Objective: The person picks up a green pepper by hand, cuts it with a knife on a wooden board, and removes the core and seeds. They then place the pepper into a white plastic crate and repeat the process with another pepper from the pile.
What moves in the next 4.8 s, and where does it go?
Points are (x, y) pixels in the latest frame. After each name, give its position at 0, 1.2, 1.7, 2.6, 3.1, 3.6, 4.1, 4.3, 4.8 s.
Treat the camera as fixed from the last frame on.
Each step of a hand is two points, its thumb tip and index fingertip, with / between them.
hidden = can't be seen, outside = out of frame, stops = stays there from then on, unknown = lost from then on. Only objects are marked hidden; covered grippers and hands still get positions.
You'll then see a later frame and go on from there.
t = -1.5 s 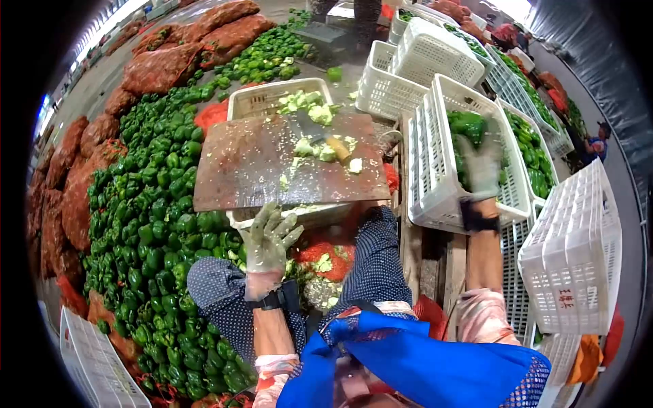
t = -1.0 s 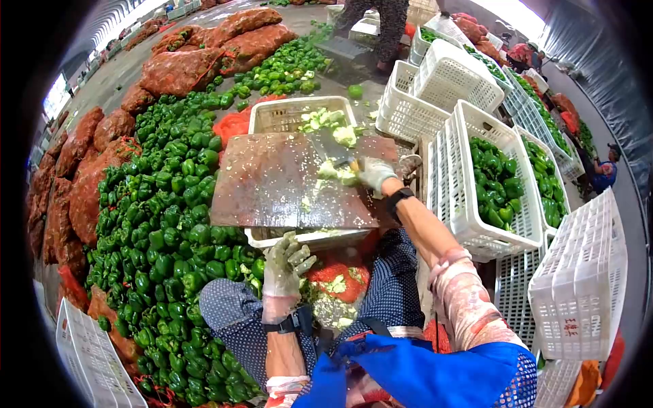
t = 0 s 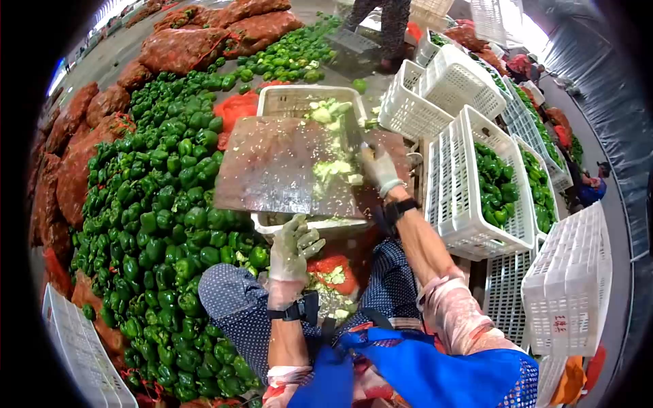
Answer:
cleaver with wooden handle: (355, 135) (308, 153) (301, 153) (308, 146) (347, 180) (342, 194) (326, 193) (316, 199) (304, 178)
green bell pepper: hidden hidden hidden (177, 217) (268, 141) (297, 188) (291, 190) (291, 189) (283, 183)
pale pepper cores and scraps: (333, 168) (332, 110) stops
left hand: (288, 222)/(302, 218) (134, 277)/(144, 250) (171, 236)/(173, 235) (189, 228)/(177, 207) (275, 139)/(270, 119) (308, 186)/(297, 174) (302, 192)/(286, 172) (299, 194)/(283, 173) (268, 187)/(259, 181)
right hand: (363, 153)/(370, 143) (351, 162)/(357, 147) (345, 161)/(348, 149) (337, 160)/(342, 153) (351, 192)/(353, 191) (355, 231)/(355, 203) (342, 229)/(339, 210) (327, 218)/(323, 205) (323, 201)/(318, 190)

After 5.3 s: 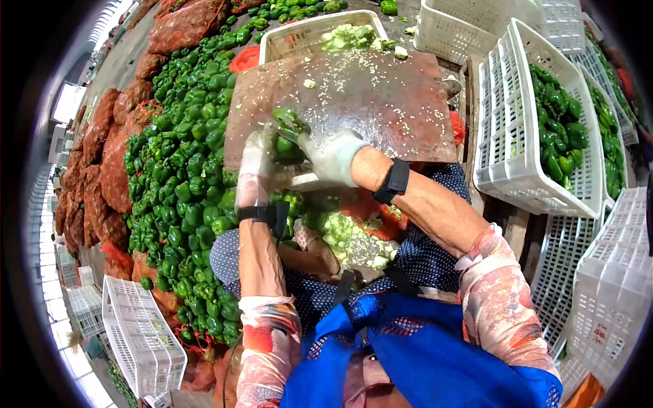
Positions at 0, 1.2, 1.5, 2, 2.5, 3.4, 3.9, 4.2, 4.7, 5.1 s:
cleaver with wooden handle: (288, 134) (334, 90) (328, 71) (325, 71) (352, 85) (349, 66) (358, 131) (331, 132) (338, 133) (332, 106)
green bell pepper: (288, 136) (269, 133) stops
green bell pepper: hidden hidden hidden (210, 217) (242, 99) (323, 128) (329, 126) (327, 123) (332, 122) (361, 90)
left hand: (271, 130)/(273, 133) (176, 244)/(182, 243) (216, 229)/(210, 227) (210, 216)/(208, 206) (233, 96)/(239, 78) (321, 123)/(309, 109) (324, 123)/(316, 112) (319, 121)/(320, 114) (321, 125)/(316, 116) (302, 135)/(306, 131)
right hand: (318, 160)/(312, 144) (358, 103)/(353, 87) (349, 89)/(345, 69) (340, 93)/(341, 83) (355, 111)/(367, 102) (354, 89)/(351, 90) (375, 176)/(368, 159) (351, 166)/(355, 147) (353, 156)/(362, 147) (354, 142)/(352, 127)

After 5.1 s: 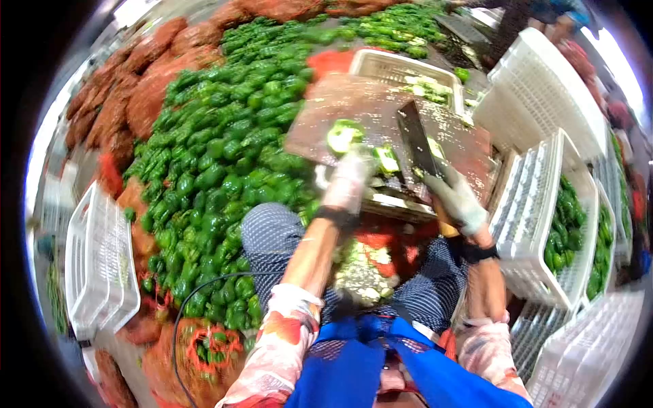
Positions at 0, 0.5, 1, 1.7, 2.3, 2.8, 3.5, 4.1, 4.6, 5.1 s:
cleaver with wooden handle: (419, 146) (403, 156) (409, 151) (404, 148) (423, 157) (459, 167) (419, 157) (393, 181) (396, 142) (399, 139)
green bell pepper: hidden hidden hidden hidden (288, 100) (411, 168) (400, 155) (400, 110) stops
left hand: (374, 155)/(376, 153) (186, 156)/(187, 152) (285, 165)/(280, 151) (311, 167)/(310, 155) (286, 105)/(280, 80) (433, 155)/(433, 151) (392, 158)/(385, 144) (291, 112)/(290, 97) (246, 213)/(238, 209) (250, 210)/(255, 196)
right hand: (426, 182)/(424, 169) (418, 180)/(413, 174) (420, 177)/(417, 166) (409, 173)/(414, 167) (421, 177)/(423, 173) (456, 210)/(462, 179) (427, 189)/(431, 163) (428, 215)/(419, 191) (412, 165)/(410, 149) (412, 165)/(416, 150)

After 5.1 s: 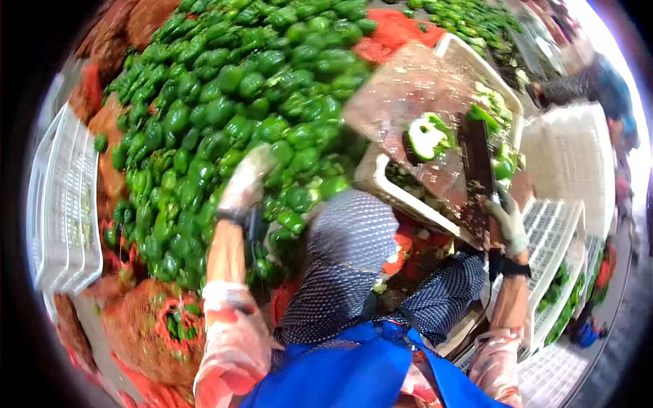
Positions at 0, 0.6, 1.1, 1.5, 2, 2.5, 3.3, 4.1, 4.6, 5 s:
cleaver with wooden handle: (480, 165) (495, 197) (553, 210) (494, 189) (446, 207) (466, 178) (480, 166) (451, 150) (440, 139) (453, 149)
green bell pepper: (276, 156) (493, 163) (482, 180) (450, 181) (450, 181) hidden hidden hidden hidden hidden
green bell pepper: hidden hidden hidden hidden hidden hidden (435, 119) (440, 121) (465, 112) (465, 112)
left hand: (263, 174)/(274, 157) (494, 178)/(507, 147) (473, 172)/(476, 164) (305, 89)/(303, 85) (221, 213)/(222, 217) (239, 196)/(245, 176) (441, 121)/(435, 83) (420, 127)/(420, 104) (394, 116)/(394, 105) (231, 153)/(230, 149)
right hand: (487, 202)/(488, 182) (487, 236)/(488, 214) (521, 261)/(534, 231) (495, 230)/(495, 206) (473, 250)/(463, 229) (486, 221)/(481, 199) (482, 201)/(479, 180) (457, 189)/(456, 182) (458, 193)/(452, 172) (464, 186)/(458, 173)

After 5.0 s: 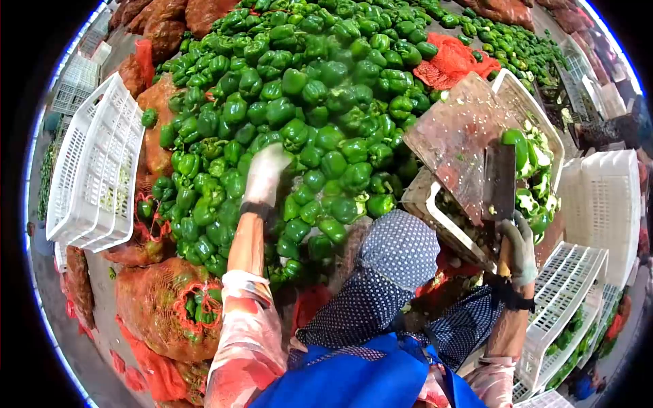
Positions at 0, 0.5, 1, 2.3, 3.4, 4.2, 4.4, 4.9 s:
cleaver with wooden handle: (500, 187) (500, 186) (507, 189) (518, 176) (490, 191) (510, 199) (511, 194) (490, 184)
green bell pepper: hidden hidden (379, 112) (482, 154) (510, 170) stops
green bell pepper: hidden hidden hidden hidden hidden (462, 147) (473, 158) (468, 151)
left hand: (288, 155)/(287, 150) (310, 138)/(299, 123) (369, 123)/(365, 88) (476, 149)/(475, 139) (303, 175)/(297, 168) (469, 148)/(470, 127) (479, 155)/(475, 141) (435, 158)/(448, 150)
right hand: (505, 223)/(501, 210) (504, 224)/(499, 209) (501, 230)/(501, 212) (513, 232)/(516, 216) (495, 235)/(496, 217) (498, 253)/(509, 229) (500, 250)/(509, 225) (487, 225)/(494, 203)

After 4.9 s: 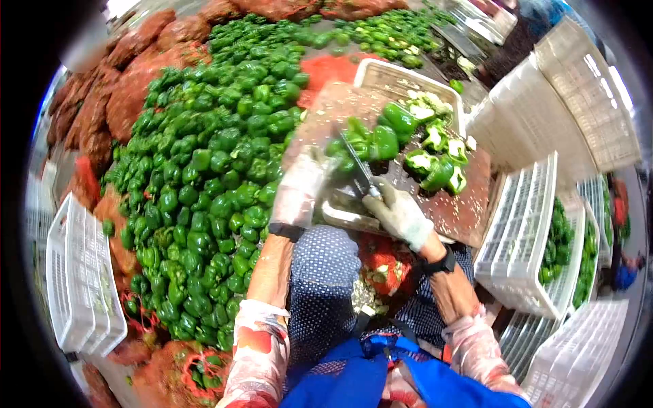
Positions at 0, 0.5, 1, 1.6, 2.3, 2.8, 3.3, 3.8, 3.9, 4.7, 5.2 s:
cleaver with wooden handle: (357, 165) (338, 177) (342, 159) (349, 162) (449, 217) (512, 198) (427, 202) (397, 203) (397, 187) (371, 202) (372, 173)
green bell pepper: (347, 149) (357, 134) stops
green bell pepper: hidden hidden hidden (248, 182) (406, 191) (401, 186) (390, 170) stops
green bell pepper: hidden hidden hidden hidden hidden hidden hidden hidden hidden (220, 249) (327, 154)
left hand: (315, 170)/(327, 157) (276, 182)/(278, 180) (203, 237)/(185, 223) (239, 188)/(244, 162) (408, 174)/(411, 169) (388, 166)/(399, 169) (365, 181)/(368, 179) (237, 139)/(242, 124) (160, 195)/(163, 186) (216, 247)/(207, 238) (320, 168)/(324, 134)
right hand: (369, 201)/(374, 179) (371, 210)/(368, 190) (364, 185)/(367, 171) (370, 199)/(375, 179) (442, 270)/(448, 253) (485, 279)/(503, 243) (436, 238)/(438, 216) (423, 246)/(421, 223) (425, 227)/(424, 205) (399, 241)/(399, 219) (390, 221)/(392, 199)

